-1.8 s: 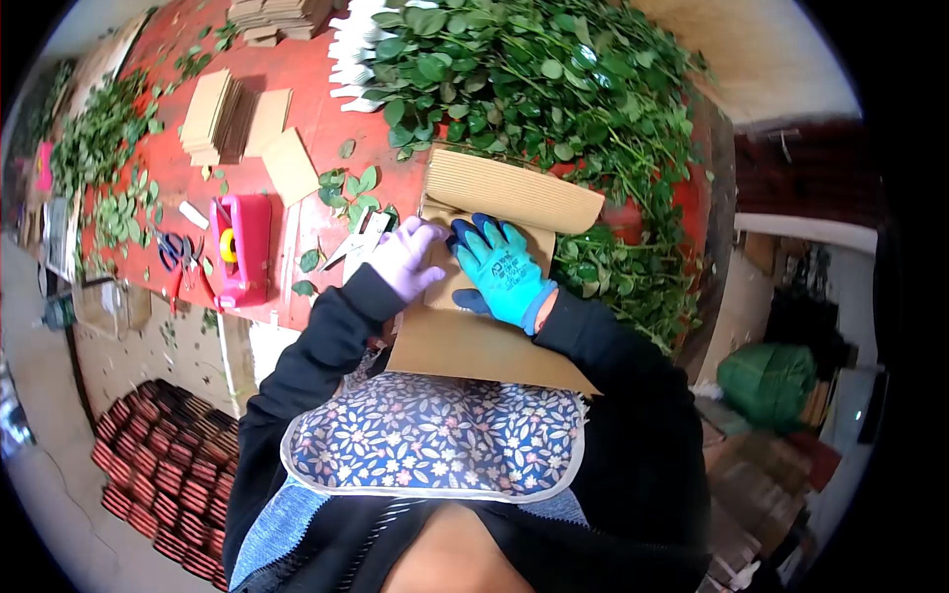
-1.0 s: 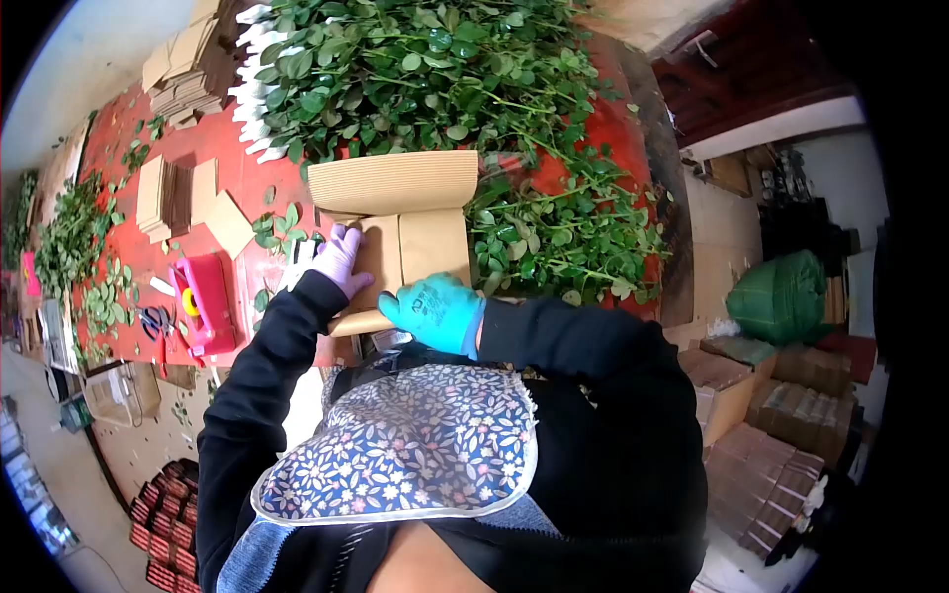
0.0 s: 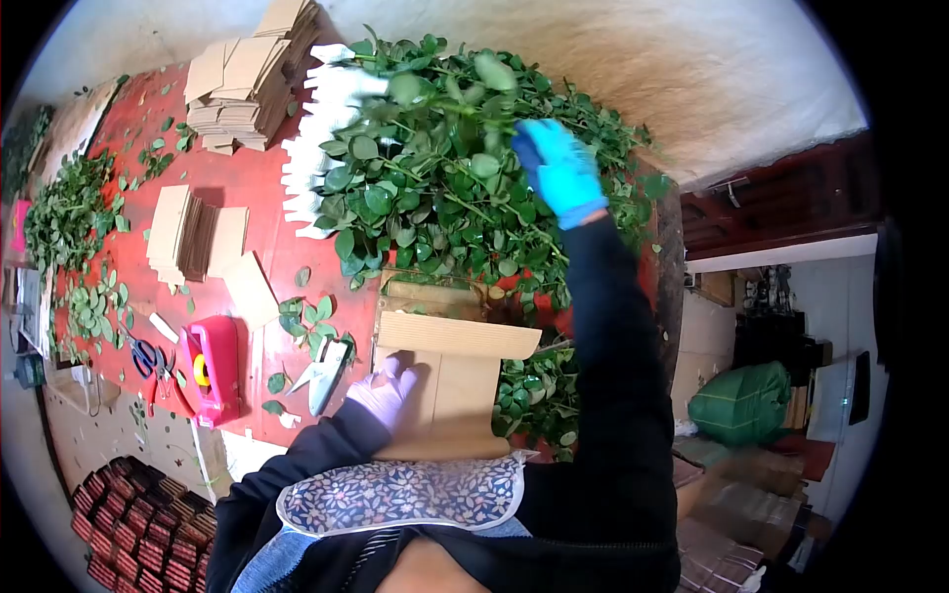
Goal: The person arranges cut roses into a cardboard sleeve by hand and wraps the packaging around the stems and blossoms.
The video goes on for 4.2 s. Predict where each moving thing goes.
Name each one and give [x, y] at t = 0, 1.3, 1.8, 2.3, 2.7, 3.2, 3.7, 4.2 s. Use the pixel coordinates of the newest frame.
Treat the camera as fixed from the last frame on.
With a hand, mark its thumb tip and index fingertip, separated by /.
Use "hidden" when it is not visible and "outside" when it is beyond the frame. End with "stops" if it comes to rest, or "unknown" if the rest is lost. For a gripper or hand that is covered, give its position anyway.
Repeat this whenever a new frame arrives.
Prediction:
corrugated cardboard sleeve: [445, 378] [435, 369] [431, 366] [441, 363] stops
long-stemmed rose: [467, 111] [491, 361] [474, 409] stops
long-stemmed rose: hidden hidden hidden hidden [435, 156] [492, 122] [445, 152] hidden
white foam bud net: [348, 85] [382, 393] [383, 412] hidden hidden hidden hidden hidden
left hand: [399, 408]/[407, 371] [377, 379]/[403, 366] [389, 405]/[405, 360] [401, 408]/[400, 365] [401, 407]/[408, 359] [393, 418]/[381, 398] [398, 413]/[379, 405] [400, 412]/[379, 403]
right hand: [518, 144]/[518, 132] [561, 356]/[551, 338] [518, 426]/[516, 422] [513, 290]/[514, 267] [473, 172]/[472, 161] [519, 166]/[526, 140] [505, 182]/[495, 161] [458, 226]/[457, 216]

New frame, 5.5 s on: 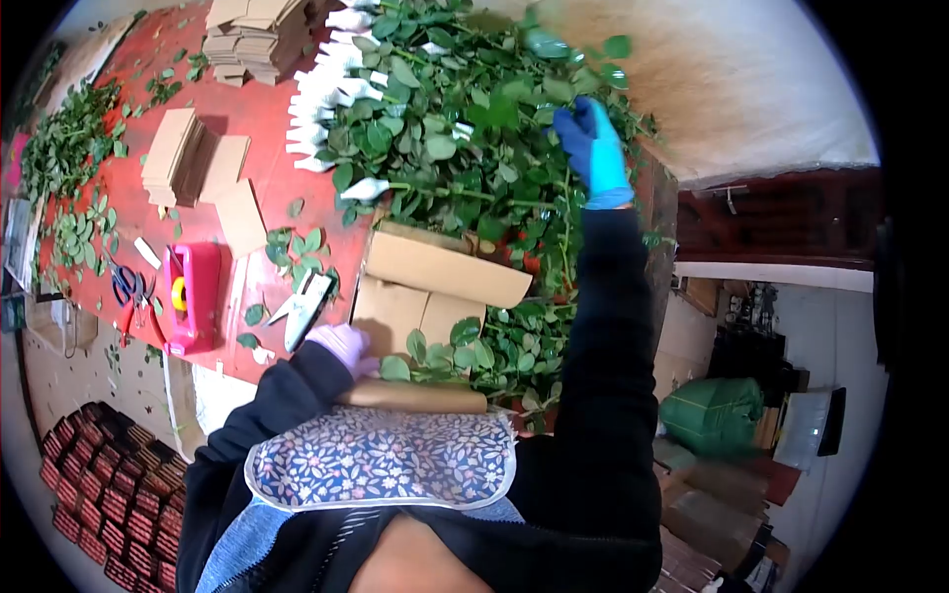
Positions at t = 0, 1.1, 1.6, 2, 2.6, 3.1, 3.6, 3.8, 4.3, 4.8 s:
long-stemmed rose: [526, 89] [459, 364] stops
long-stemmed rose: [460, 194] [460, 194] [452, 232] [467, 243] [471, 339] [461, 339] stops
white foam bud net: [363, 190] [363, 190] [363, 190] [328, 212] [386, 325] [382, 324] [380, 327] [384, 328] hidden hidden
left hand: [377, 364]/[356, 356] [375, 353]/[374, 333] [370, 363]/[385, 343] [373, 359]/[382, 343] [379, 348]/[387, 333] [372, 348]/[370, 322] [369, 314]/[375, 303] [370, 319]/[372, 316] [378, 348]/[395, 326] [379, 355]/[394, 326]
right hand: [554, 113]/[558, 99] [491, 378]/[481, 360] [484, 238]/[481, 225] [571, 284]/[548, 249] [518, 369]/[510, 351] [517, 372]/[506, 351] [518, 361]/[511, 342] [509, 356]/[504, 347] [501, 364]/[505, 361] [476, 152]/[487, 141]

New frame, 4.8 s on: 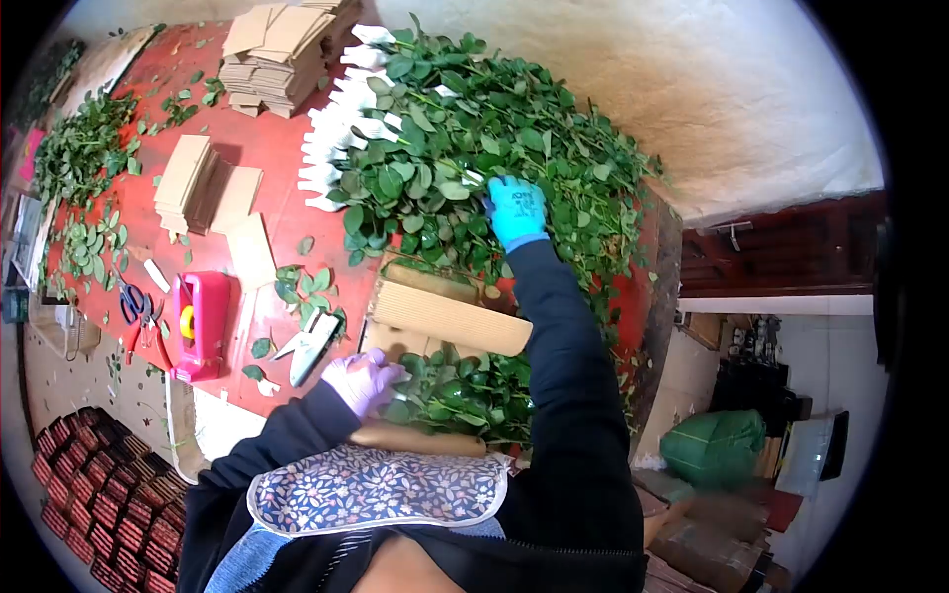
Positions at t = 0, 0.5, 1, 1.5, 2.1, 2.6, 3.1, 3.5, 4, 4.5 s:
long-stemmed rose: [460, 170] [423, 354] [459, 355] [457, 361] [460, 365] [486, 388] [493, 407] [494, 411] [554, 421] [760, 375]
left hand: [382, 396]/[398, 370] [383, 391]/[400, 369] [378, 394]/[392, 368] [377, 390]/[395, 361] [378, 385]/[406, 341] [378, 389]/[403, 354] [377, 387]/[399, 363] stops
right hand: [485, 199]/[495, 188] [516, 366]/[502, 339] [523, 377]/[516, 356] [493, 396]/[492, 378] [419, 373]/[416, 362] [435, 386]/[432, 372] [440, 406]/[435, 391] [442, 412]/[441, 382] [571, 398]/[575, 374] [811, 373]/[818, 344]

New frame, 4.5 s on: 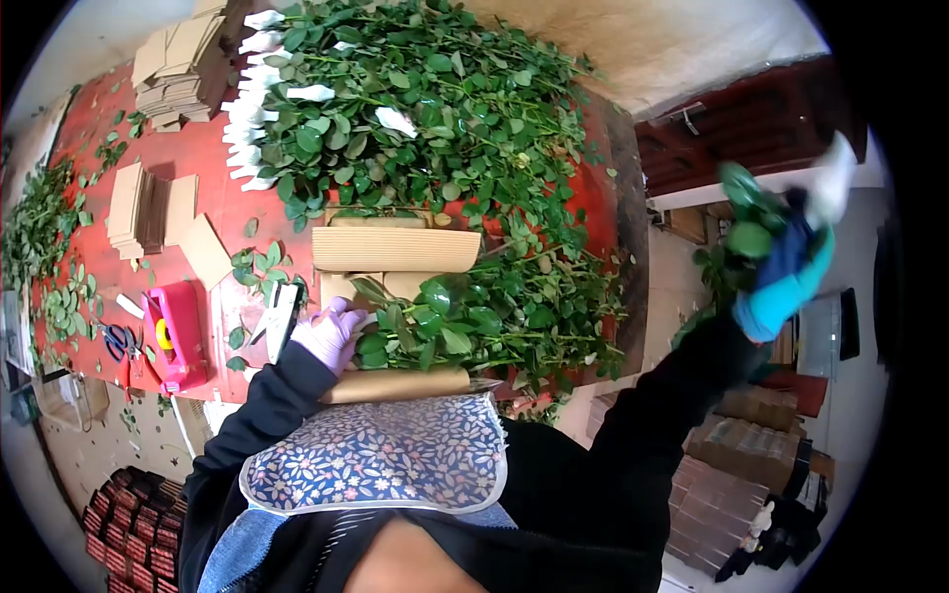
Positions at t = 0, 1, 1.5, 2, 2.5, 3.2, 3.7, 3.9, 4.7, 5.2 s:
long-stemmed rose: [756, 245] [389, 220] stops
long-stemmed rose: [393, 104] [393, 104] [393, 104] [418, 81] [434, 305] [426, 306] [436, 310] stops
long-stemmed rose: hidden hidden hidden hidden hidden hidden [350, 75] [349, 66] [438, 284] [447, 297]
left hand: [347, 341]/[363, 315] [359, 353]/[373, 329] [359, 358]/[367, 329] [360, 353]/[371, 334] [349, 345]/[363, 317] [350, 354]/[365, 331] [357, 338]/[362, 315] [358, 342]/[361, 322] stops
right hand: [812, 231]/[811, 199] [394, 126]/[404, 99] [687, 241]/[706, 214] [428, 99]/[429, 87] [468, 316]/[445, 295] [466, 316]/[445, 293] [379, 80]/[386, 71] [404, 65]/[392, 61] [461, 301]/[458, 279] [404, 304]/[400, 292]

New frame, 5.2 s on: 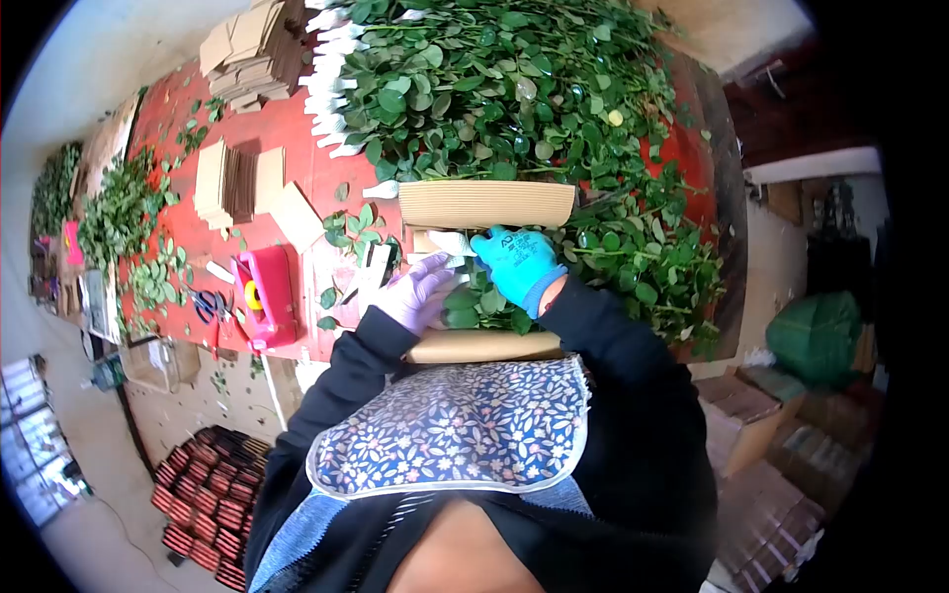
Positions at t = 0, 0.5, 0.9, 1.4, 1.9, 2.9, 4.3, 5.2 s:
long-stemmed rose: [534, 252] [532, 254] [535, 253] [525, 246] [519, 239] stops
white foam bud net: [449, 242] [443, 245] [440, 253] [430, 256] [390, 310] hidden hidden hidden
white foam bud net: hidden [434, 317] [434, 317] [434, 317] [434, 317] [434, 317] [434, 317] [347, 342]
left hand: [438, 299]/[453, 275] [425, 275]/[415, 251] [414, 253]/[413, 261] [415, 261]/[416, 254] [395, 281]/[389, 281] [413, 276]/[411, 282] [307, 409]/[298, 395] [333, 349]/[323, 350]
right hand: [491, 260]/[487, 248] [489, 256]/[484, 235] [488, 253]/[487, 237] [490, 251]/[485, 236] [488, 268]/[478, 240] [488, 274]/[485, 263] [469, 308]/[474, 298] [470, 324]/[482, 321]

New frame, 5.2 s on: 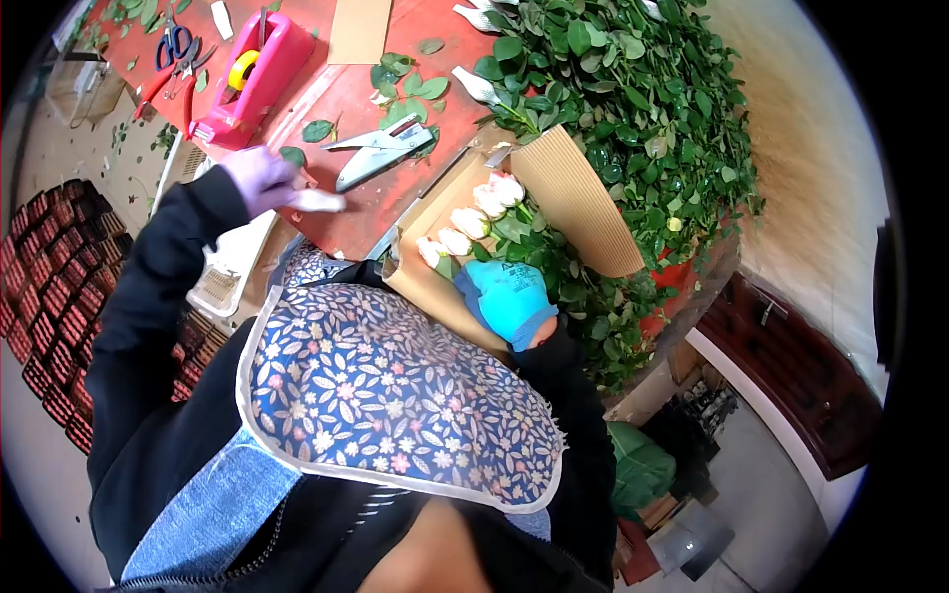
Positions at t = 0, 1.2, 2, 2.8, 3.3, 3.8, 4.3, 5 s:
long-stemmed rose: [537, 264] [537, 264] [537, 264] [537, 264] [525, 282] [532, 280] [539, 283] [544, 285]
long-stemmed rose: [552, 249] [552, 249] [552, 249] [552, 249] [552, 249] [544, 264] [555, 264] [560, 269]
left hand: [291, 196]/[277, 190] [449, 212]/[477, 186] [424, 261]/[440, 271] [448, 263]/[473, 256] [445, 256]/[474, 246] [444, 254]/[471, 245] [477, 238]/[490, 229] [470, 236]/[489, 233]
right hand: [461, 281]/[470, 284] [469, 280]/[474, 284] [481, 290]/[487, 289] [479, 267]/[481, 268] [487, 257]/[498, 248] [507, 240]/[511, 226] [502, 241]/[510, 232] [523, 239]/[535, 216]

